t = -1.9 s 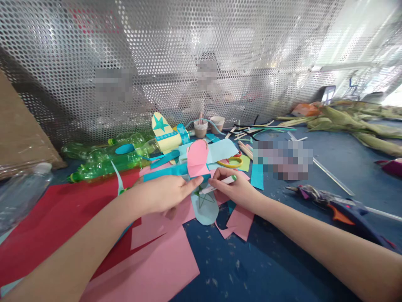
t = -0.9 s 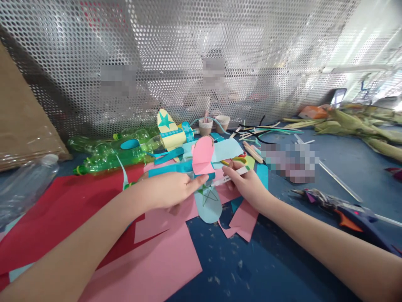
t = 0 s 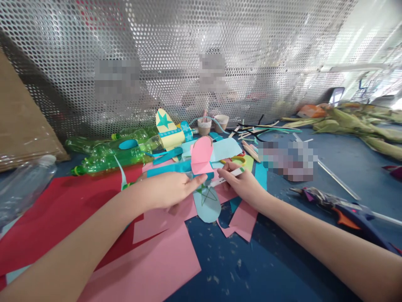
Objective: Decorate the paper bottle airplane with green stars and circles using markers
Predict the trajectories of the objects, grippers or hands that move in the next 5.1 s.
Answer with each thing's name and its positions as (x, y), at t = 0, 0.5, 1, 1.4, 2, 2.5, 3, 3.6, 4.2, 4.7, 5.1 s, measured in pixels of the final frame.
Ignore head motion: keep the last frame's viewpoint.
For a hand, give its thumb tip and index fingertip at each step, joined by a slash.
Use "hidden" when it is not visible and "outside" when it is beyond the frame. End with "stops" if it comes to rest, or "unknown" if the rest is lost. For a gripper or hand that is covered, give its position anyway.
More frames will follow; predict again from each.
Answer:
left hand: (209, 175)/(184, 210) (209, 175)/(185, 207) (208, 174)/(183, 211) (210, 174)/(186, 208) (209, 173)/(186, 207) (210, 173)/(188, 204) (210, 173)/(187, 208) (209, 174)/(186, 207) (209, 174)/(189, 204) (210, 174)/(187, 208) (208, 175)/(189, 201)

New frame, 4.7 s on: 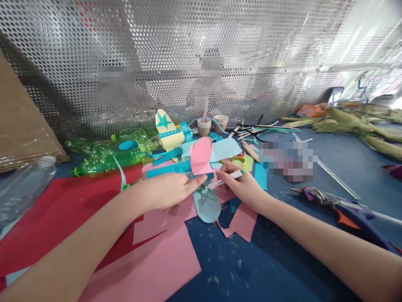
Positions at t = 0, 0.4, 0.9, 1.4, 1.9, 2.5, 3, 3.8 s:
left hand: (210, 174)/(187, 208) (208, 175)/(188, 202) (208, 174)/(190, 198) (208, 175)/(190, 201) (208, 175)/(186, 208) (207, 175)/(190, 198) (208, 174)/(188, 204) (208, 175)/(190, 203)

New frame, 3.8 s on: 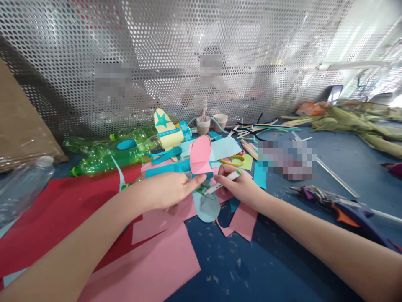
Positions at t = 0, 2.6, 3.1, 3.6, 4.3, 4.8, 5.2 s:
right hand: (213, 178)/(222, 184) (220, 170)/(227, 180) (215, 174)/(224, 181) (216, 173)/(225, 181) (218, 172)/(228, 180) stops

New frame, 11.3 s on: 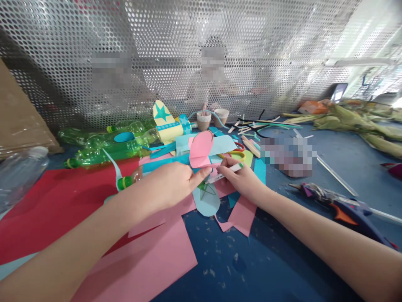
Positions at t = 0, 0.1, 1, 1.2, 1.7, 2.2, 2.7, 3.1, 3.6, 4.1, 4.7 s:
left hand: (212, 169)/(181, 195) (212, 169)/(182, 195) (211, 168)/(180, 196) (212, 169)/(180, 196) (211, 169)/(180, 195) (212, 169)/(180, 195) (211, 169)/(180, 196) (211, 169)/(180, 194) (211, 169)/(180, 195) (212, 168)/(180, 195) (205, 172)/(185, 194)
right hand: (216, 167)/(224, 175) (216, 167)/(225, 175) (217, 167)/(227, 175) (218, 167)/(226, 175) (218, 168)/(227, 175) (217, 168)/(226, 176) (217, 170)/(224, 177) (217, 170)/(224, 177) (217, 169)/(226, 176) (217, 167)/(227, 176) (214, 174)/(222, 183)

